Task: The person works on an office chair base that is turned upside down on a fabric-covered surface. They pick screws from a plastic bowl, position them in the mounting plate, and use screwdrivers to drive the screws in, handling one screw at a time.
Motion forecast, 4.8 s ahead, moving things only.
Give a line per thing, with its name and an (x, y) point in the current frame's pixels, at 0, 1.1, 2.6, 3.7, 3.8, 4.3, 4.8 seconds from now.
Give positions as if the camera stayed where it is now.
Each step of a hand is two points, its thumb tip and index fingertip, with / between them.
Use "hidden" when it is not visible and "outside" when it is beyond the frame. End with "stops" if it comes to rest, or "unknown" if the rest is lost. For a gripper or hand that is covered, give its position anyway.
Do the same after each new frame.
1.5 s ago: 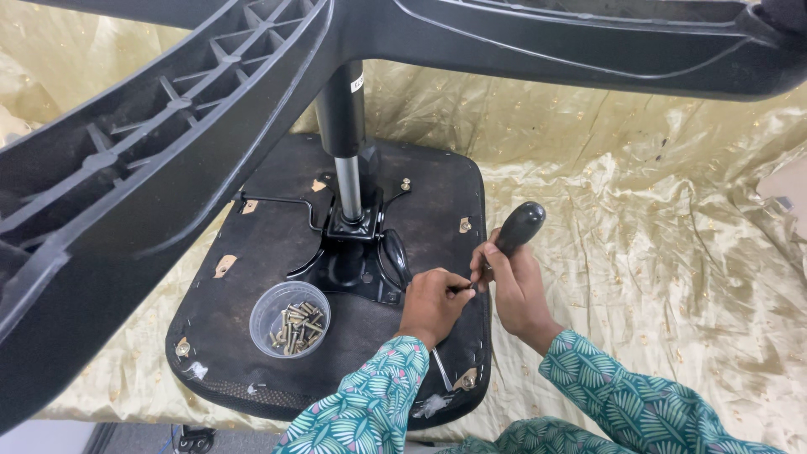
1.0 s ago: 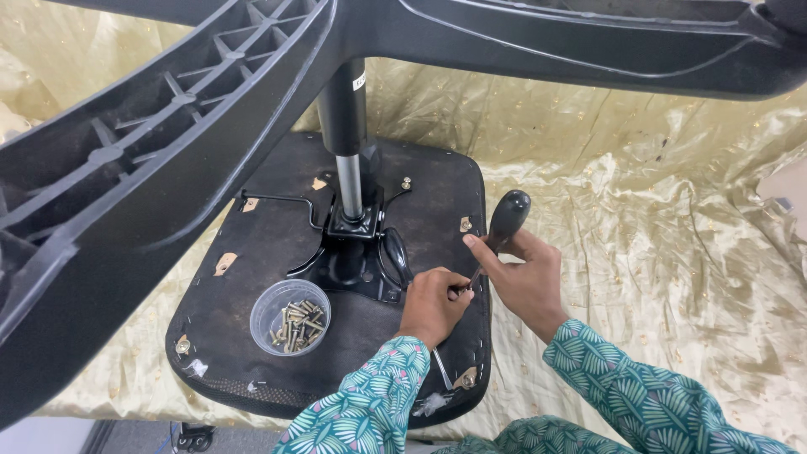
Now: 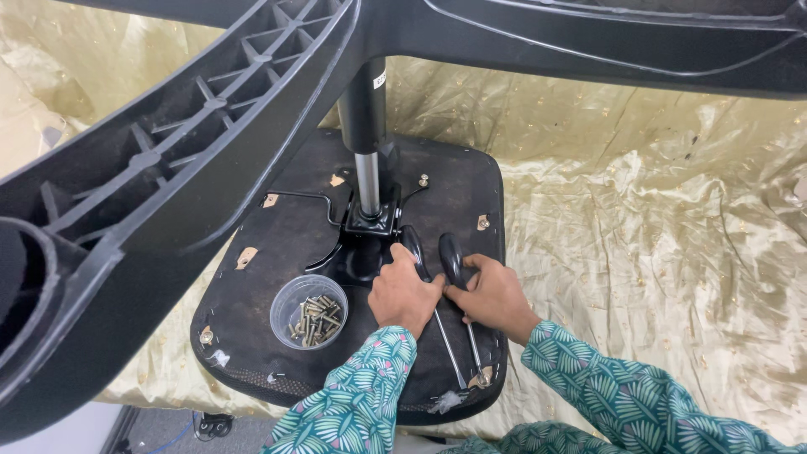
shorter black-handled screwdriver: (455, 272) (449, 240) stops
longer black-handled screwdriver: (417, 259) (466, 255) (506, 235) (565, 207) (567, 206) (561, 215) (553, 214)
left hand: (444, 277)/(409, 261) (485, 272)/(454, 230) (519, 248)/(486, 194) (489, 279)/(499, 265) (493, 284)/(500, 266) (490, 288)/(487, 282) (490, 292)/(485, 282)
right hand: (449, 291)/(466, 266) (489, 224)/(476, 255) (532, 239)/(516, 230) (551, 189)/(546, 203) (551, 192)/(546, 202) (542, 213)/(542, 211) (544, 230)/(532, 219)

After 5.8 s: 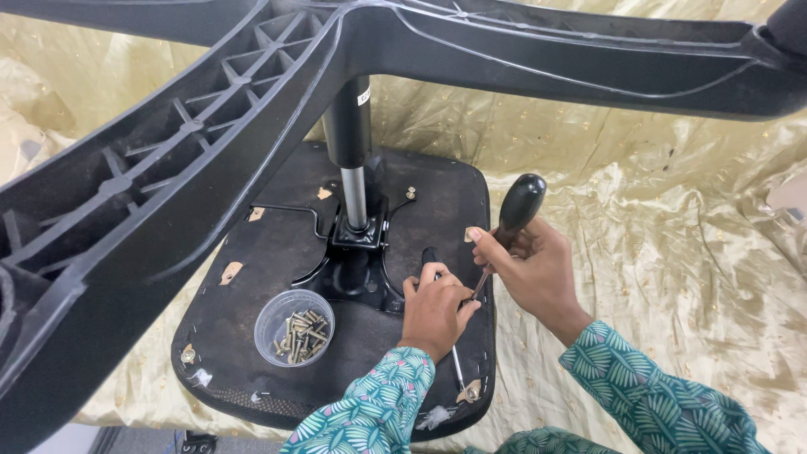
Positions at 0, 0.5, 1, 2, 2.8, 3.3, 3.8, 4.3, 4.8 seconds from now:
longer black-handled screwdriver: (508, 230) (517, 224) (512, 233) (551, 227) (531, 228) (526, 223) (531, 234) (527, 242) (535, 240)
right hand: (478, 234)/(488, 234) (508, 236)/(492, 225) (485, 242)/(495, 233) (534, 234)/(520, 224) (504, 229)/(509, 226) (514, 236)/(502, 230) (519, 246)/(505, 236) (515, 251)/(501, 243) (520, 247)/(510, 247)

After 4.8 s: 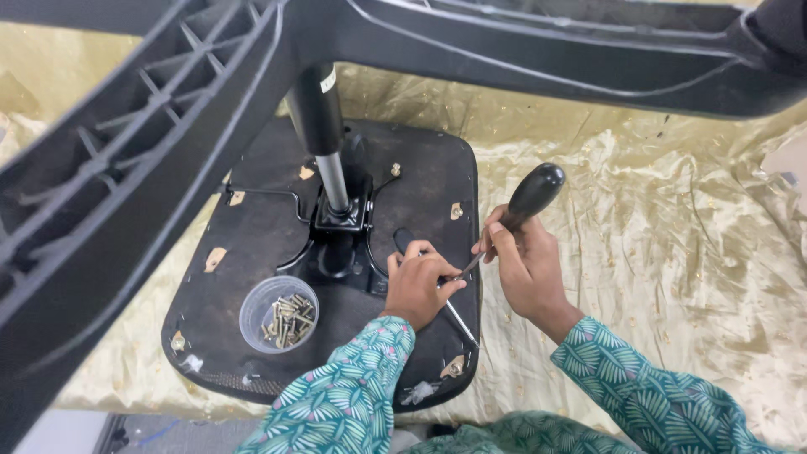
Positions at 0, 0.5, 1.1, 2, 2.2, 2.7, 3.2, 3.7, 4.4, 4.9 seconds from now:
longer black-handled screwdriver: (513, 217) (507, 217) (511, 215) (499, 206) (502, 206) (491, 208) (480, 210) (466, 220) (457, 243) (441, 235)
left hand: (465, 287)/(457, 277) (464, 291)/(458, 281) (465, 286)/(458, 278) (464, 290)/(457, 282) (463, 289)/(457, 281) (465, 289)/(459, 283) (464, 290)/(460, 284) (463, 293)/(454, 282) (458, 289)/(457, 278) (443, 265)/(414, 252)
right hand: (497, 224)/(488, 224) (498, 225)/(489, 224) (512, 230)/(501, 232) (499, 221)/(492, 221) (502, 220)/(494, 221) (496, 222)/(488, 222) (488, 232)/(485, 225) (469, 241)/(477, 255) (461, 264)/(465, 267) (445, 256)/(463, 234)

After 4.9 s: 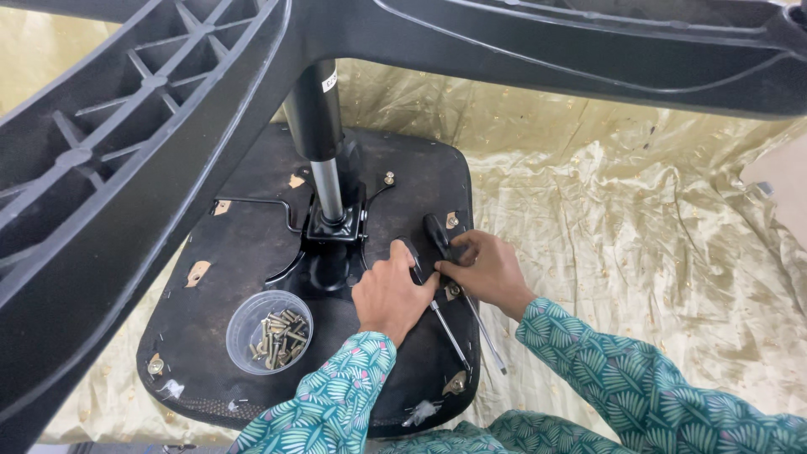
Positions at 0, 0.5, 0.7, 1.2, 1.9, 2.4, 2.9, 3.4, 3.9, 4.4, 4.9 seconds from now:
longer black-handled screwdriver: (443, 246) (416, 242) (412, 250) stops
clear plastic bowl of screws: (270, 333) (270, 333) (270, 333) (265, 333) (351, 345) (382, 359) stops
metal screw: hidden hidden hidden hidden hidden hidden hidden hidden (386, 314) (402, 316) (403, 312)
left hand: (437, 276)/(407, 263) (414, 271)/(401, 269) (387, 266)/(374, 267) (268, 292)/(266, 289) (346, 314)/(345, 309) (375, 347)/(379, 336) (390, 369)/(374, 353) (382, 365)/(380, 351) (384, 323)/(381, 314) (390, 344)/(385, 333) (388, 354)/(390, 348)
right hand: (438, 266)/(456, 244) (421, 255)/(433, 240) (396, 250)/(401, 245) (291, 324)/(311, 316) (389, 323)/(384, 319) (412, 333)/(410, 302) (405, 348)/(397, 332) (412, 354)/(403, 347) (403, 352)/(401, 327) (408, 328)/(415, 318) (409, 323)/(417, 317)

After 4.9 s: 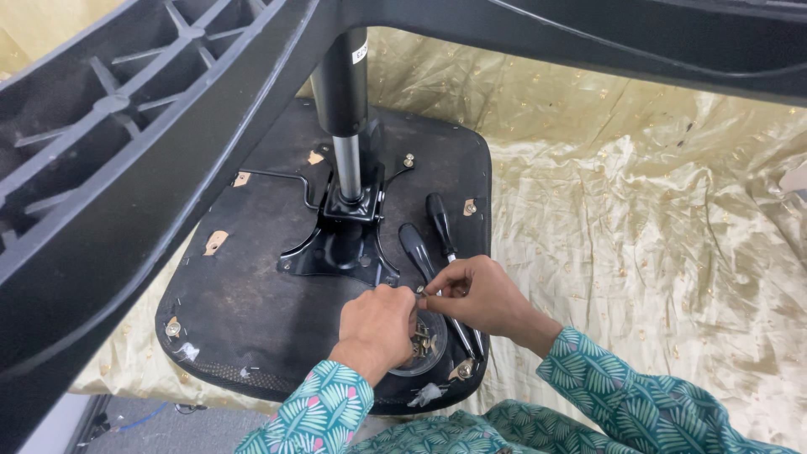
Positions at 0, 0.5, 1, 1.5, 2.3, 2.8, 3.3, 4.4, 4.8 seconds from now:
metal screw: (420, 294) (429, 298) (437, 304) (430, 303) (424, 277) (420, 274) (405, 270) (390, 273) (391, 278)
left hand: (402, 334)/(404, 329) (406, 330)/(402, 323) (411, 344)/(401, 324) (409, 312)/(413, 305) (412, 275)/(421, 278) (414, 268)/(424, 279) (403, 268)/(411, 269) (375, 273)/(391, 270) (383, 275)/(388, 274)
right hand: (426, 305)/(433, 299) (427, 310)/(435, 316) (432, 317)/(431, 314) (427, 316)/(422, 310) (423, 287)/(418, 272) (417, 282)/(410, 262) (422, 296)/(415, 258) (419, 278)/(415, 273) (413, 281)/(413, 273)

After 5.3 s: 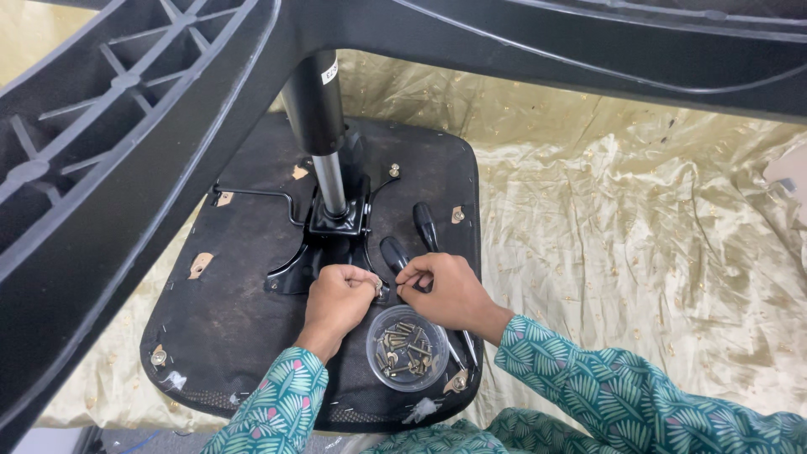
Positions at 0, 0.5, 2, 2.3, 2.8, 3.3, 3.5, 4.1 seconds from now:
right hand: (402, 290)/(402, 283) (389, 292)/(381, 278) (383, 289)/(385, 289) (385, 290)/(384, 287) (386, 287)/(386, 288) (381, 284)/(385, 283) (382, 286)/(384, 290) (379, 293)/(383, 293)

